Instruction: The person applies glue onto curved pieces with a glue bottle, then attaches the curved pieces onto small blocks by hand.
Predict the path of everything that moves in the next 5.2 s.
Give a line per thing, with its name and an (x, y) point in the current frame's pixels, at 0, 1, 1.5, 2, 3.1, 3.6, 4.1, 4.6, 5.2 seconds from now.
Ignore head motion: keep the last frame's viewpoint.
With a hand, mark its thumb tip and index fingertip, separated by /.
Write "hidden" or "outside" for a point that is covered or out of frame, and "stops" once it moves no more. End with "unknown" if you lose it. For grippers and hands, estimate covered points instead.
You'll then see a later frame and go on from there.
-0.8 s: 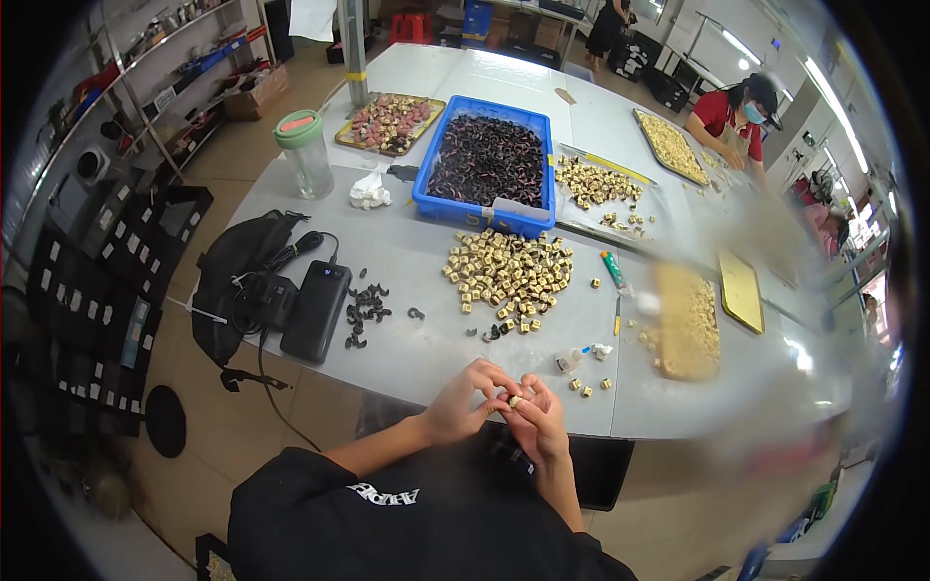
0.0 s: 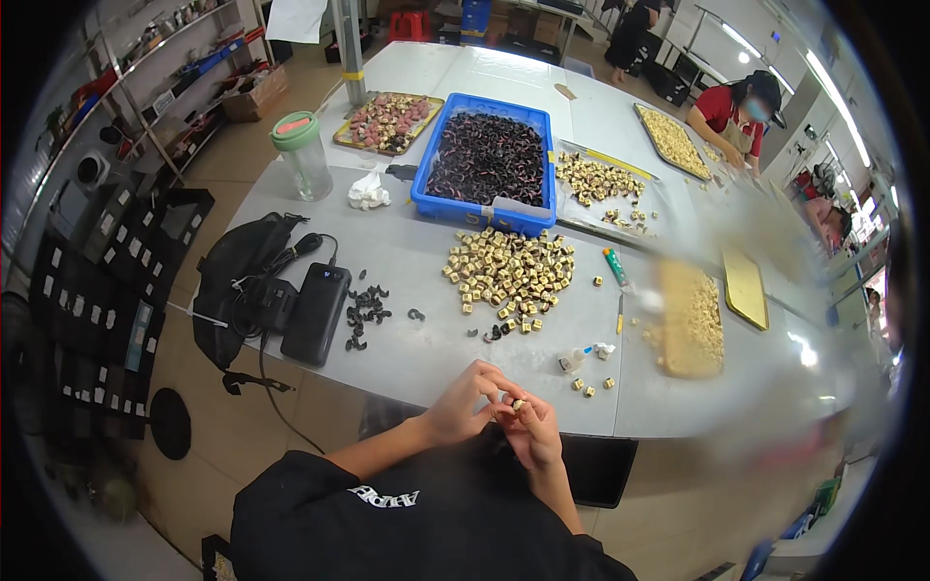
small bunch of black curved pieces: (496, 333) (496, 333) (496, 333) (496, 333) (496, 333) (496, 333) (496, 333) (479, 340) (461, 349)
left hand: (504, 406)/(492, 396) (507, 416)/(516, 400) (501, 417)/(506, 405) (498, 424)/(503, 406) (332, 550)/outside (418, 547)/(473, 559) (477, 374)/(481, 364) (506, 341)/(505, 326) (481, 348)/(479, 339)
right hand: (527, 403)/(502, 394) (524, 406)/(503, 409) (517, 413)/(499, 420) (515, 416)/(497, 422) (625, 391)/(631, 382) (597, 380)/(612, 364) (572, 384)/(586, 384) (563, 392)/(577, 391) (495, 285)/(516, 284)

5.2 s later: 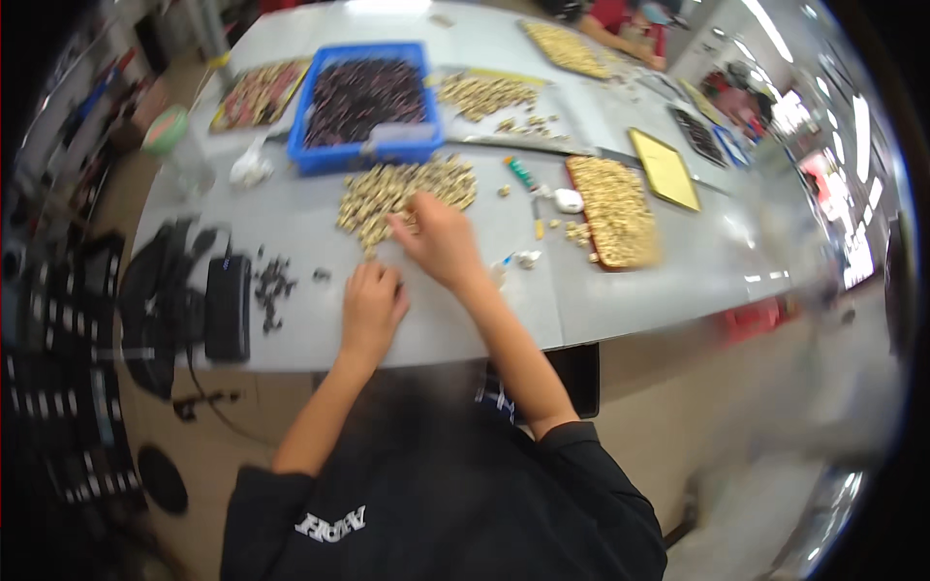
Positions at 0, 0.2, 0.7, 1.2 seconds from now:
small bunch of black curved pieces: (382, 299) (377, 304) (395, 322) (395, 322)
left hand: (403, 293)/(398, 284) (383, 307)/(376, 299) (421, 412)/(427, 364) outside
right hand: (397, 223)/(420, 217) (404, 193)/(421, 186) (443, 277)/(449, 270) (568, 387)/(591, 377)

